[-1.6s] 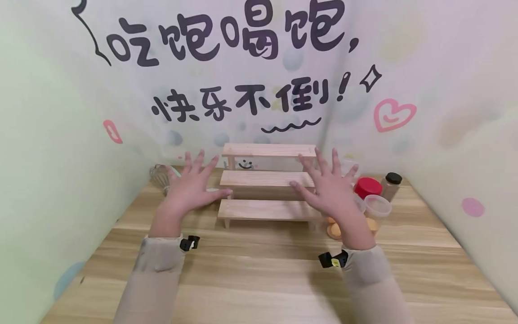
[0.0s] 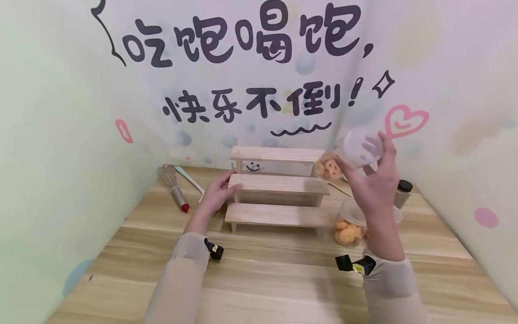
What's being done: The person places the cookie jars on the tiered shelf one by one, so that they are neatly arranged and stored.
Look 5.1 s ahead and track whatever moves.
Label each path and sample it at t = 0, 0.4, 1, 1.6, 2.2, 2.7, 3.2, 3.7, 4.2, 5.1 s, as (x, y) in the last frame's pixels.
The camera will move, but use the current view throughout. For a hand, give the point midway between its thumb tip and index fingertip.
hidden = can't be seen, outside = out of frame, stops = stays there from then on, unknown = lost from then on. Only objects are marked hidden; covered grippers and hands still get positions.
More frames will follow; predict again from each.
tall clear cookie jar: (346, 156) (304, 138) (282, 139) (264, 139) (265, 135) (267, 131) (266, 128) stops
right hand: (354, 146) (313, 130) (288, 130) (265, 136) (263, 143) (267, 147) (269, 149) (268, 153) (268, 153) (282, 152)

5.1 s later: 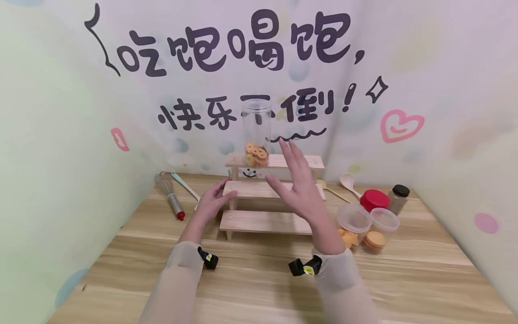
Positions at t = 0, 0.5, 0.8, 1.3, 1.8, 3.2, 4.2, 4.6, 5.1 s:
wide clear cookie jar: (353, 224) (353, 224) (353, 224) (345, 230) (343, 224) (346, 218) (329, 227) (325, 223) (328, 179)
right hand: (273, 159) (301, 193) (321, 203) (334, 214) (338, 220) (342, 217) (328, 228) (323, 222) (324, 178)

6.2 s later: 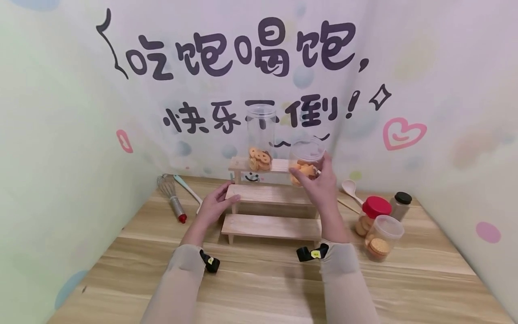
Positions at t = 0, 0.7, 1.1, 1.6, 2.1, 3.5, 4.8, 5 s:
wide clear cookie jar: (307, 162) (306, 161) (306, 158) (304, 154) (304, 153) stops

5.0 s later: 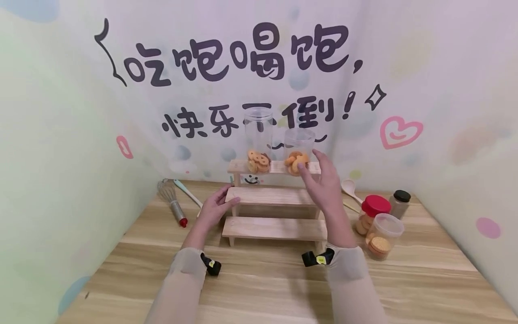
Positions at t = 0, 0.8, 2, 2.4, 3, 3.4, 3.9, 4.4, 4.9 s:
small clear cookie jar: (384, 236) (384, 236) (360, 238) (360, 238) (359, 236) (319, 254) (258, 253) (240, 245) (257, 216)
right hand: (305, 157) (377, 200) (353, 242) (353, 244) (350, 245) (312, 262) (253, 261) (237, 253) (251, 217)

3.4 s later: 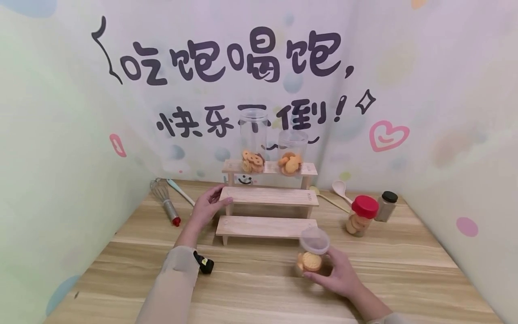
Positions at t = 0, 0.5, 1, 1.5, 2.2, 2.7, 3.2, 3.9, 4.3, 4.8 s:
small clear cookie jar: (312, 251) (253, 250) (235, 243) (253, 214) (262, 187) (257, 186) (256, 183) (252, 180) stops
right hand: (305, 259) (248, 258) (232, 251) (246, 215) (256, 195) (253, 193) stops

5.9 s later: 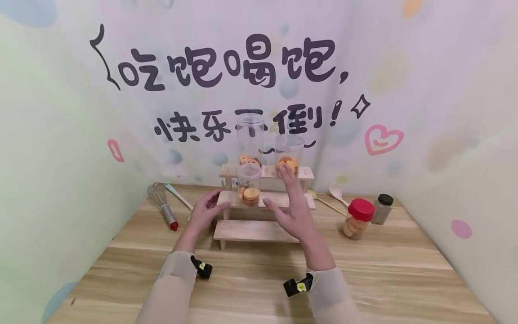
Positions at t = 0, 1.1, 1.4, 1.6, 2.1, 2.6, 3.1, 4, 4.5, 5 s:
red-lidded cookie jar: (357, 219) (358, 218) (357, 218) (357, 218) (355, 218) (354, 219) (352, 220) (351, 218) (350, 214) (345, 213)
right hand: (273, 185) (358, 216) (351, 220) (350, 221) (350, 223) (348, 223) (346, 226) (344, 225) (344, 222) (336, 222)

